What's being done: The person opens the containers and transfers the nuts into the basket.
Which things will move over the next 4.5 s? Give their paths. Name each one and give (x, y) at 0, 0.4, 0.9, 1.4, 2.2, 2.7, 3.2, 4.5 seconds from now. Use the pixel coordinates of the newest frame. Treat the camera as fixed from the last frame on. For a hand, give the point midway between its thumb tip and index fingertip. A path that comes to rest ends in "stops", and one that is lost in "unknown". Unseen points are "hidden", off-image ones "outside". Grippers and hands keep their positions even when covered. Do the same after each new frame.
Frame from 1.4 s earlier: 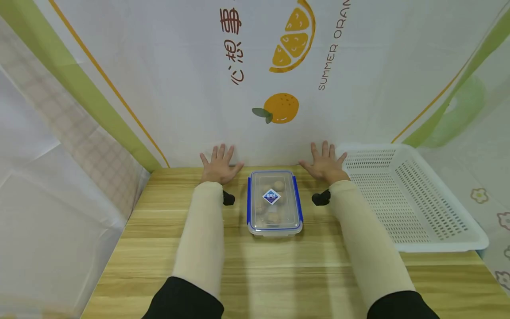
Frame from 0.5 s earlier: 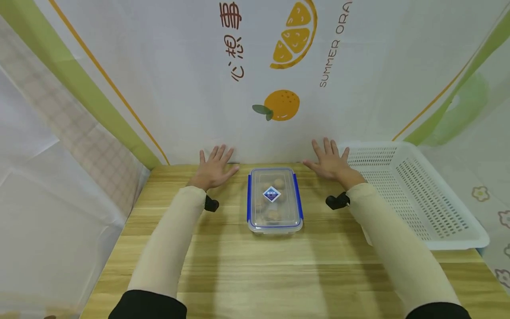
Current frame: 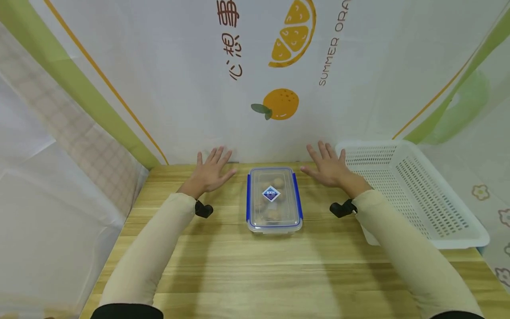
left hand: (229, 161) (227, 168) (234, 177) (238, 179) (243, 182) stops
right hand: (302, 155) (301, 160) (296, 169) (295, 177) (295, 184) stops

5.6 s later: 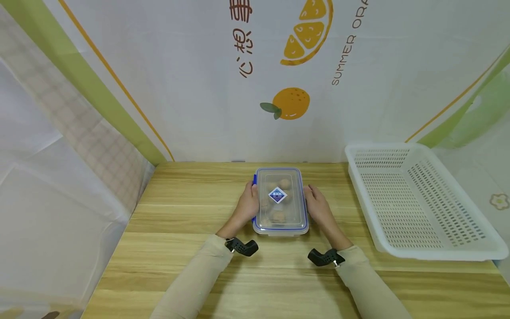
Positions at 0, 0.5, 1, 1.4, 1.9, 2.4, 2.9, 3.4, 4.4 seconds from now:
right hand: (305, 185) (293, 187) unknown

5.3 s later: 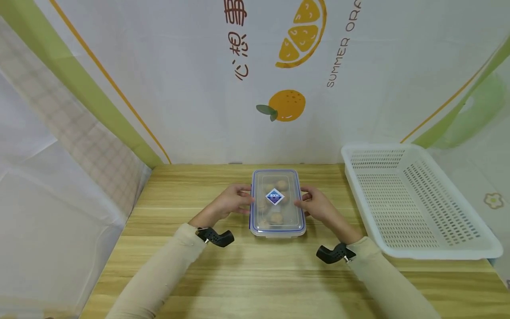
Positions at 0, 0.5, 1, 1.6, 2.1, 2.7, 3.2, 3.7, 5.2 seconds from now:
clear plastic lid with blue seal: (277, 199) (277, 199) (277, 199) (276, 192) (278, 187) (280, 174) (278, 166) (275, 175) (219, 185)
left hand: (250, 195) (251, 196) (251, 196) (247, 184) (250, 178) (246, 170) (246, 171) (245, 165) (191, 179)
right hand: (294, 196) (293, 197) (293, 196) (294, 189) (295, 180) (300, 177) (302, 177) (299, 166) (242, 176)

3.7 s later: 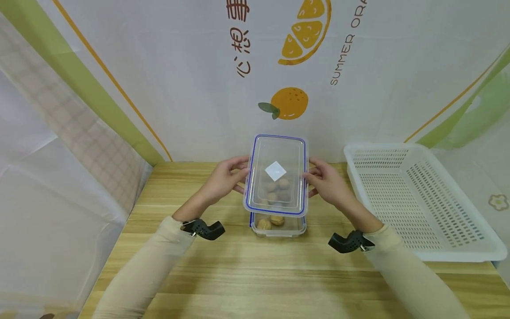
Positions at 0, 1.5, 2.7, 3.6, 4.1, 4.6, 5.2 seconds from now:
clear plastic lid with blue seal: (277, 174) (221, 183) (202, 204) stops
left hand: (246, 164) (192, 177) (175, 199) (177, 204) (177, 204) (177, 202) (183, 189)
right hand: (301, 165) (243, 174) (225, 204) (227, 200) (226, 200) (224, 194) (232, 186)

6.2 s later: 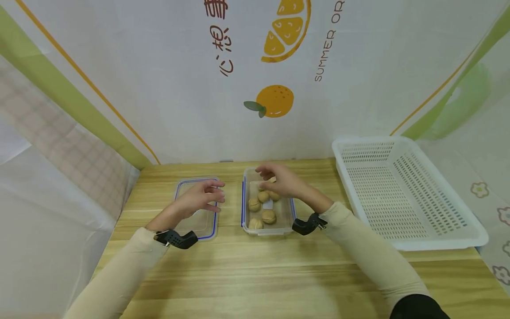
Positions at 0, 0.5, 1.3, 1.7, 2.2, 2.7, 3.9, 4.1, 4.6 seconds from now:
walnut: (254, 205) (254, 205) (254, 205) (253, 204) (253, 204) (253, 200) (265, 174) (271, 169) (291, 158)
left hand: (219, 190) (237, 196) (241, 198) stops
right hand: (254, 179) (253, 190) (249, 200) (248, 205) (248, 205) (249, 202) (259, 174) (264, 170) (285, 158)

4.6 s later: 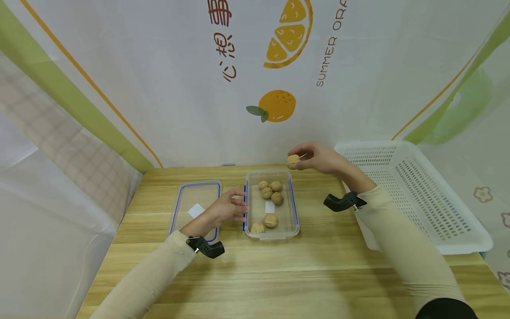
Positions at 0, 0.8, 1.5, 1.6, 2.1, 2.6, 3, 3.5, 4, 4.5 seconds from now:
walnut: (293, 161) (333, 149) (354, 154) (354, 156) (352, 165) (351, 170) stops
right hand: (287, 162) (329, 147) (349, 153) (349, 154) (348, 165) (347, 171) (347, 171) (350, 161) (353, 154) (341, 156)

